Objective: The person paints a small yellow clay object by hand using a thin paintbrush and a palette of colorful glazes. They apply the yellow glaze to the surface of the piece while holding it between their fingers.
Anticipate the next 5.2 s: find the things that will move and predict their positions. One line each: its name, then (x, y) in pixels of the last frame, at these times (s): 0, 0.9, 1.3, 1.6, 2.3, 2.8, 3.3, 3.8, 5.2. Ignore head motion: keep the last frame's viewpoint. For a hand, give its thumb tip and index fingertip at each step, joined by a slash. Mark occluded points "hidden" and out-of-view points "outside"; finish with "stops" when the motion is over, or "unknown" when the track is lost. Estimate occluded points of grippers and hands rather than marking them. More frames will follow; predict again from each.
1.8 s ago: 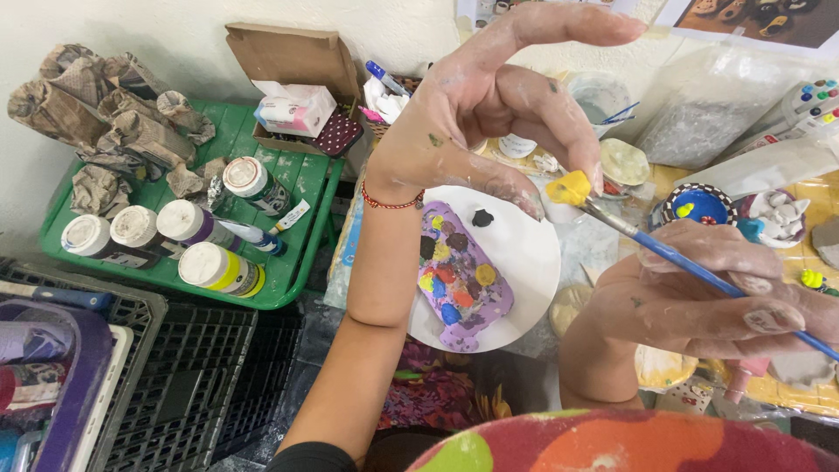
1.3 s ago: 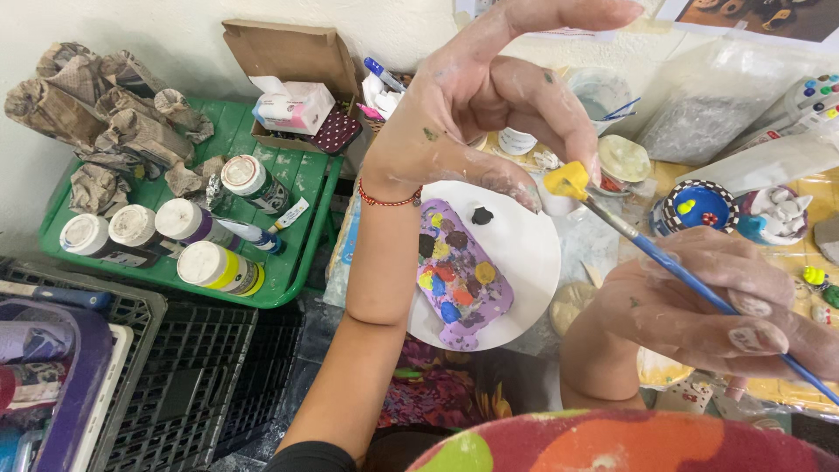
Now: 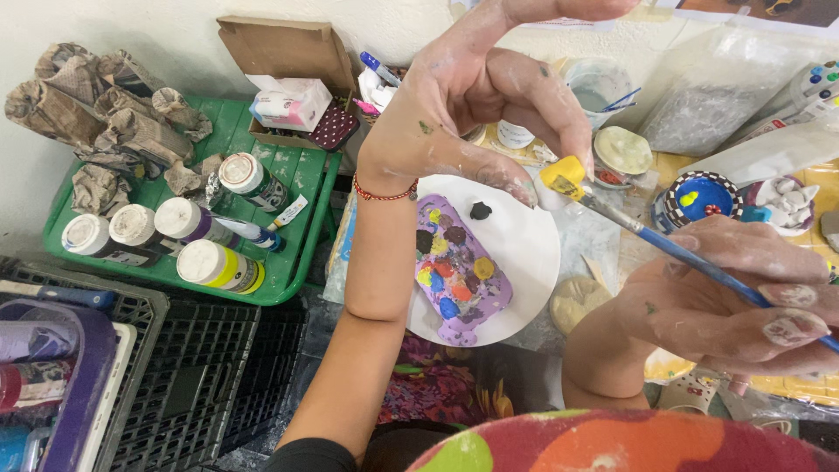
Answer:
small yellow and white clay star: (560, 181) (568, 178) (569, 181) (567, 183) (570, 183) (572, 179) (568, 180) (576, 178) (654, 79)
blue-handled paintbrush: (704, 267) (714, 259) (695, 262) (696, 257) (706, 254) (724, 256) (700, 254) (737, 253) (739, 234)
left hand: (534, 197)/(575, 16) (532, 193)/(562, 13) (535, 194)/(572, 16) (534, 197)/(583, 16) (537, 198)/(575, 20) (536, 190)/(568, 9) (540, 192)/(582, 28) (549, 193)/(596, 26) (611, 127)/(674, 111)
right hand: (803, 316)/(761, 267) (816, 328)/(761, 280) (814, 324)/(754, 281) (815, 308)/(749, 274) (829, 317)/(752, 277) (828, 338)/(765, 280) (821, 311)/(753, 271) (834, 332)/(762, 260) (726, 230)/(827, 306)

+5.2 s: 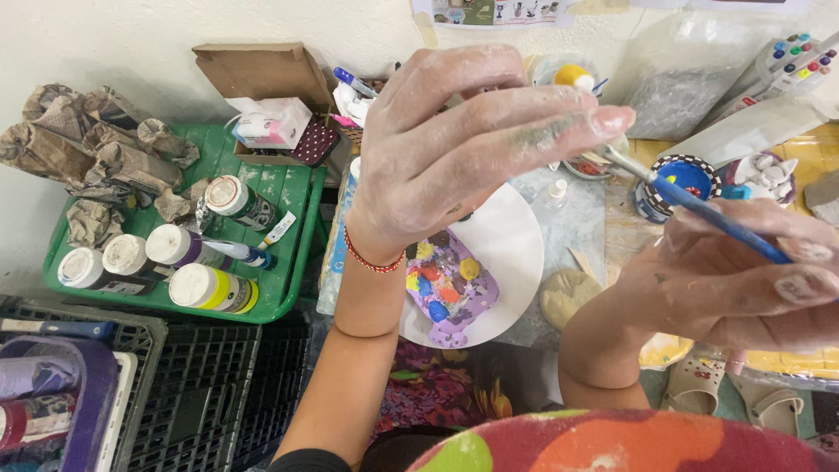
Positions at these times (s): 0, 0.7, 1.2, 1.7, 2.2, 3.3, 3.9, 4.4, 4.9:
small yellow and white clay star: (574, 79) (573, 79) (565, 71) (561, 70) (561, 67) (541, 151) (538, 154) (532, 150) (530, 146)
blue-handled paintbrush: (714, 216) (731, 206) (713, 255) (642, 273) (657, 276) (663, 289) (662, 283) (662, 281) (683, 284)
left hand: (548, 128)/(591, 110) (545, 154)/(577, 127) (540, 148)/(584, 111) (529, 138)/(571, 96) (530, 134)/(582, 94) (515, 193)/(516, 7) (511, 190)/(510, 1) (507, 188)/(497, 2) (501, 173)/outside
right hand: (704, 213)/(806, 283) (753, 230)/(817, 252) (730, 284)/outside (686, 328)/(708, 306) (699, 341)/(700, 295) (712, 364)/(694, 294) (724, 358)/(688, 287) (718, 337)/(673, 277) (747, 318)/(708, 277)

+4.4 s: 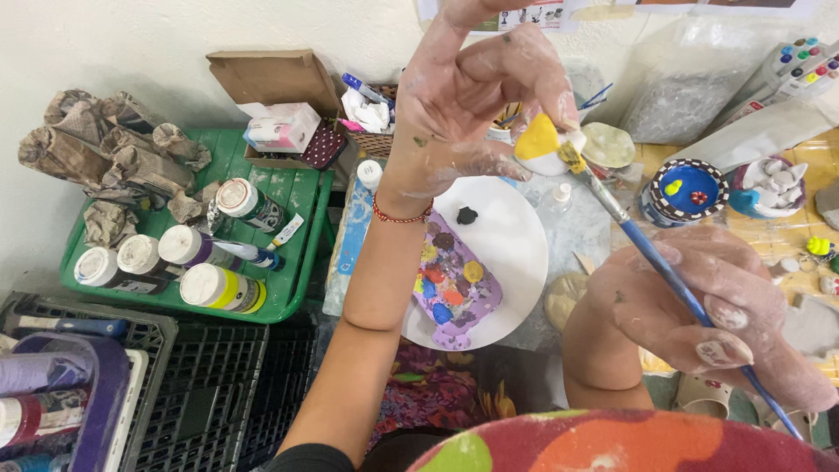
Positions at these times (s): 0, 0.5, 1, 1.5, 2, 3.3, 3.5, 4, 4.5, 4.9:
small yellow and white clay star: (545, 146) (544, 141) (551, 144) (549, 145) (542, 141) (537, 159) (533, 158) stops
blue-handled paintbrush: (674, 282) (695, 286) (716, 263) (690, 264) (723, 255) (681, 237) (674, 241) (672, 248) (676, 203) (690, 218)
left hand: (520, 183)/(514, 1) (515, 168)/outside (528, 176)/(518, 3) (524, 175)/(513, 2) (517, 178)/outside (512, 198)/(542, 4) (508, 196)/(537, 7) (507, 200)/(531, 11) (510, 190)/(537, 10) (511, 193)/(533, 11)
right hand: (731, 338)/(685, 278) (761, 321)/(721, 280) (800, 318)/(735, 245) (767, 306)/(701, 253) (786, 308)/(737, 252) (738, 269)/(776, 229) (734, 280)/(725, 238) (723, 305)/(727, 248) (740, 231)/(725, 203) (748, 235)/(743, 215)

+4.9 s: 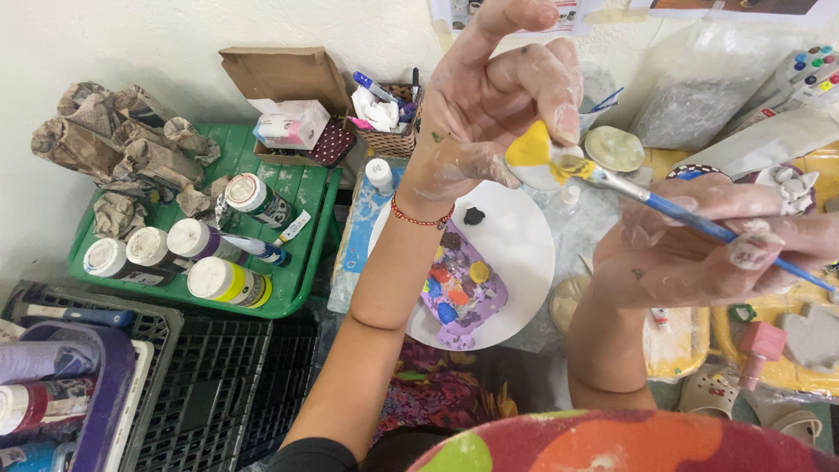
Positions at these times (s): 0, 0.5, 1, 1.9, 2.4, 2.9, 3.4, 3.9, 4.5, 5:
small yellow and white clay star: (540, 156) (549, 153) (556, 150) (555, 146) (556, 145) (553, 145) (545, 146) stops
blue-handled paintbrush: (697, 223) (735, 240) (698, 290) (707, 283) (690, 283) (689, 286) (704, 280) (701, 263) (708, 279) (688, 280)
left hand: (519, 194)/(545, 13) (520, 188)/(534, 16) (529, 190)/(531, 39) (525, 189)/(529, 32) (531, 183)/(530, 35) (535, 182)/(529, 39) (521, 190)/(523, 35) (520, 191)/(523, 34) (514, 188)/(522, 36) (514, 188)/(522, 37)
right hand: (757, 240)/(752, 221) (798, 306)/(727, 242) (764, 277)/(768, 361) (748, 274)/(768, 328) (734, 274)/(740, 260) (709, 262)/(713, 249) (717, 283)/(746, 284) (742, 303)/(812, 300) (704, 271)/(778, 300) (714, 280)/(759, 312)

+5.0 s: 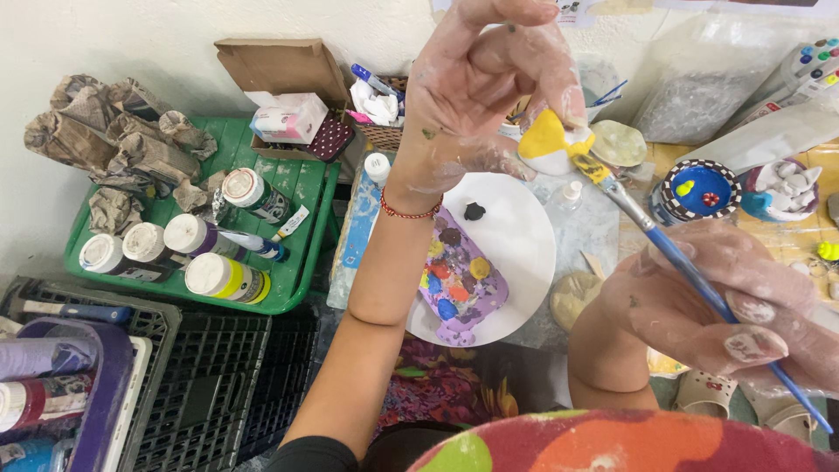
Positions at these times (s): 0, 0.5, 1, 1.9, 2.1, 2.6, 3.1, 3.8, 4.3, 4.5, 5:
small yellow and white clay star: (553, 143) (549, 139) (554, 143) (552, 142) (548, 194) (485, 288) (487, 311) (477, 320) (477, 325) (475, 326) (476, 332)
blue-handled paintbrush: (697, 282) (701, 281) (700, 281) (720, 277) (755, 288) (669, 352) (665, 386) (656, 406) (643, 412) (647, 420) (640, 424)
left hand: (522, 187)/(536, 25) (519, 184)/(531, 25) (522, 182)/(535, 22) (531, 175)/(538, 14) (504, 218)/(526, 85) (463, 293)/(488, 233) (462, 309)/(487, 260) (452, 321)/(471, 282) (452, 326)/(467, 296) (450, 326)/(467, 299) (454, 333)/(467, 306)
right hand: (725, 283)/(773, 317) (703, 271)/(755, 316) (720, 285)/(761, 313) (791, 334)/(743, 289) (806, 369)/(747, 293) (697, 328)/(763, 374) (750, 432)/(726, 436) (683, 409)/(735, 428) (669, 391)/(702, 422) (675, 412)/(715, 436) (675, 420)/(726, 426)

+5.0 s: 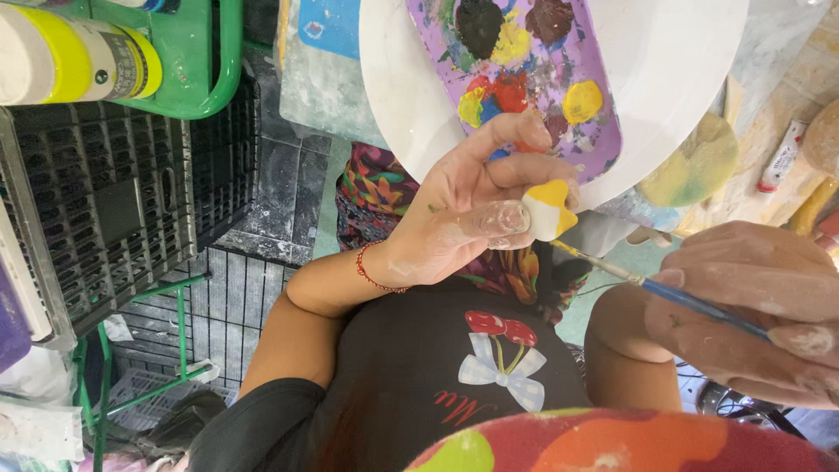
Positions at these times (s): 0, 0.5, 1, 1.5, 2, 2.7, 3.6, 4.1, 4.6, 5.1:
small yellow and white clay star: (548, 211) (548, 207) (550, 210) (554, 234) (554, 238) (557, 234) (540, 223) (536, 220) (533, 217) (533, 226)
blue-handled paintbrush: (695, 304) (697, 309) (713, 311) (731, 300) (694, 338) (696, 343) (663, 330) (656, 329) (641, 327) (668, 329)
left hand: (515, 213)/(533, 149) (514, 207)/(533, 152) (514, 211)/(533, 153) (528, 253)/(531, 169) (532, 259)/(523, 175) (523, 248)/(515, 178) (515, 239)/(506, 168) (514, 238)/(509, 161) (510, 234)/(506, 161) (504, 234)/(526, 164)
right hand: (747, 314)/(820, 344) (752, 327)/(805, 326) (753, 335)/(775, 306) (751, 341)/(737, 291) (762, 394)/(692, 314) (783, 443)/(699, 315) (721, 401)/(690, 323) (702, 398)/(661, 302) (624, 309)/(645, 289) (760, 411)/(726, 317)

